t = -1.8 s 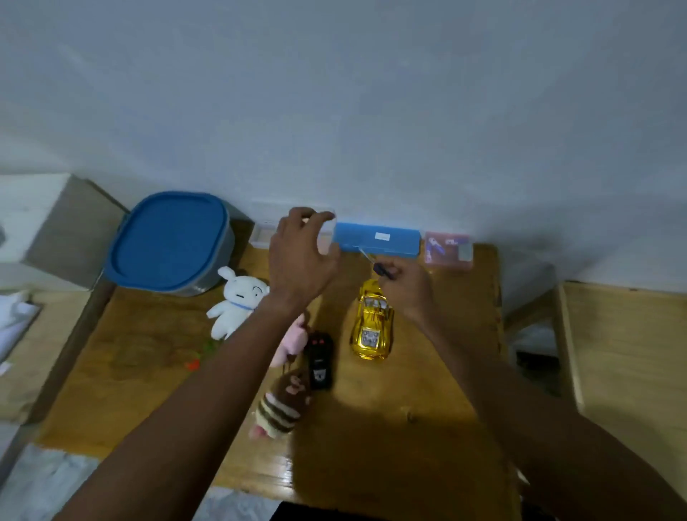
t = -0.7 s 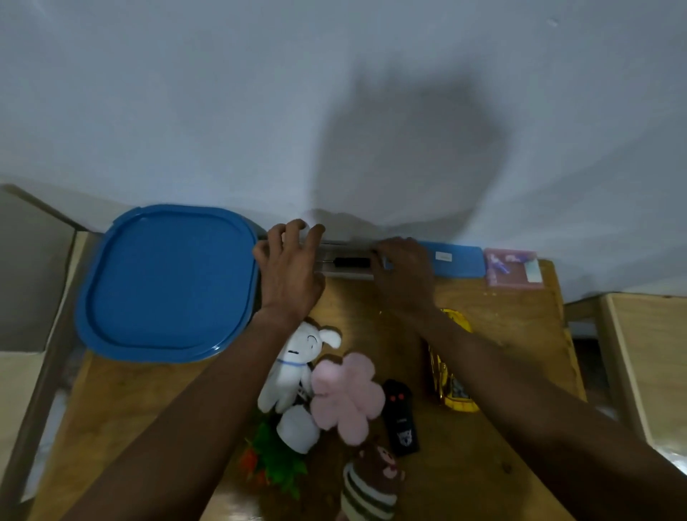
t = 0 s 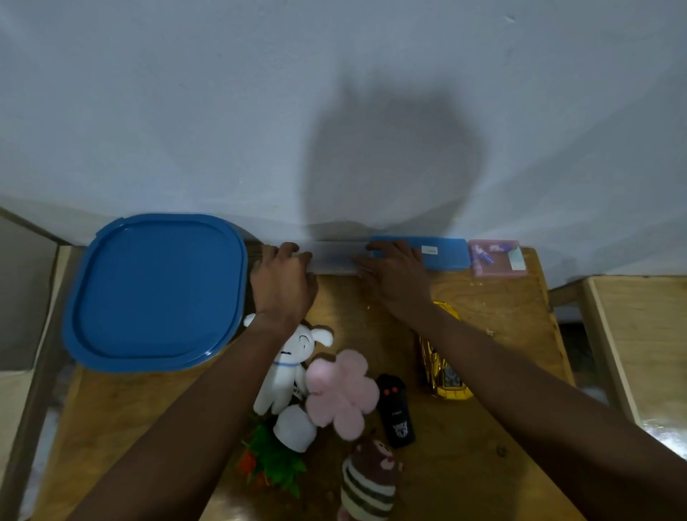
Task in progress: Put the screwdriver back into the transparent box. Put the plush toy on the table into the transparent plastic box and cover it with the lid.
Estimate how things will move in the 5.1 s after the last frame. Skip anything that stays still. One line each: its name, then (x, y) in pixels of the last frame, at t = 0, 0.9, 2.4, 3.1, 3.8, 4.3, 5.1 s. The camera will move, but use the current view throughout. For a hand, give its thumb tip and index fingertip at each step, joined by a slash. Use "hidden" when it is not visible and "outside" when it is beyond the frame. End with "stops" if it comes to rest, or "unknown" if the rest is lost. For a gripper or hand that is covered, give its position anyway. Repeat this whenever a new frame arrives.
blue plastic lid: (157, 292) (157, 292) (176, 291) (181, 286) (184, 285) (169, 281) (160, 472)
left hand: (306, 278)/(302, 262) (303, 269)/(303, 254) (65, 346)/(49, 311) (84, 304)/(29, 316) (79, 294)/(68, 303) (41, 294)/(39, 304) outside
right hand: (363, 271)/(359, 257) (363, 264)/(360, 257) (218, 335)/(230, 320) (229, 305)/(233, 298) (216, 302)/(222, 302) (202, 315)/(208, 314) outside

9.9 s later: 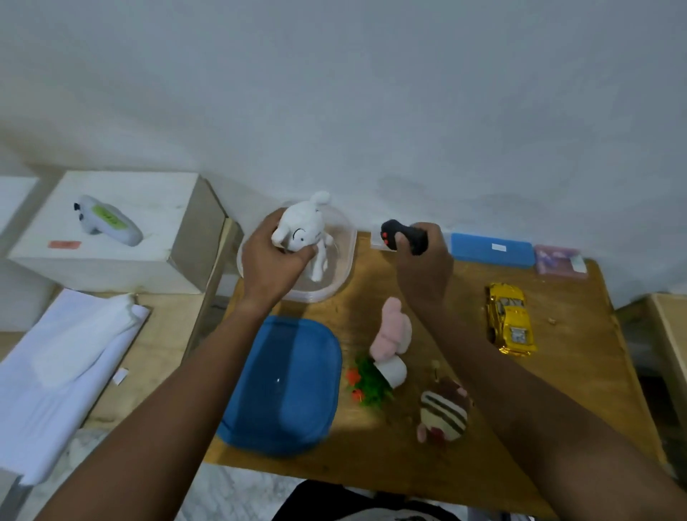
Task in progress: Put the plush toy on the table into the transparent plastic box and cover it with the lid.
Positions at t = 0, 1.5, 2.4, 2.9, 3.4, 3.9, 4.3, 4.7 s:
white dog plush: (305, 234) (264, 230) (270, 255) stops
pink flower plush: (391, 331) (391, 331) (391, 331) (414, 340) (404, 342) (384, 269) (297, 254) (293, 260)
black remote with red buttons: (404, 236) (338, 232) (334, 239) stops
small artificial plant in white pot: (377, 378) (377, 378) (377, 378) (377, 378) (381, 383) (323, 263) (286, 223) (304, 228)
brown striped bee plush: (443, 410) (443, 410) (443, 410) (436, 408) (421, 350) (403, 272) (317, 251) (314, 258)
left hand: (313, 246)/(301, 214) (273, 233)/(248, 218) (360, 302)/(355, 280) (409, 359)/(394, 319) (405, 383)/(391, 328) (337, 257)/(319, 233) (298, 219)/(286, 202) (307, 222)/(304, 215)
right hand: (403, 236)/(412, 229) (325, 230)/(338, 228) (389, 287)/(399, 278) (429, 442)/(429, 373) (426, 367)/(399, 313) (382, 276)/(383, 257) (295, 263)/(297, 236) (296, 267)/(306, 241)

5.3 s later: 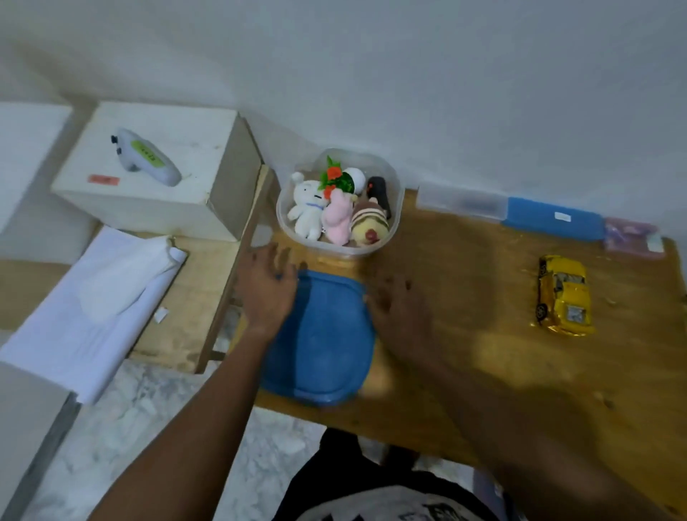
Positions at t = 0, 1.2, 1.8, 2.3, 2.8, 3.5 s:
blue plastic lid: (317, 336) (340, 199) stops
left hand: (292, 262)/(278, 251) (282, 180)/(283, 159) (291, 170)/(291, 160) (295, 175)/(297, 163) (297, 173)/(305, 173) (297, 175)/(304, 171)
right hand: (366, 296)/(381, 283) (395, 186)/(394, 184) (398, 187)/(408, 177) (396, 182)/(399, 178) (398, 184)/(398, 181) (398, 179)/(394, 189)

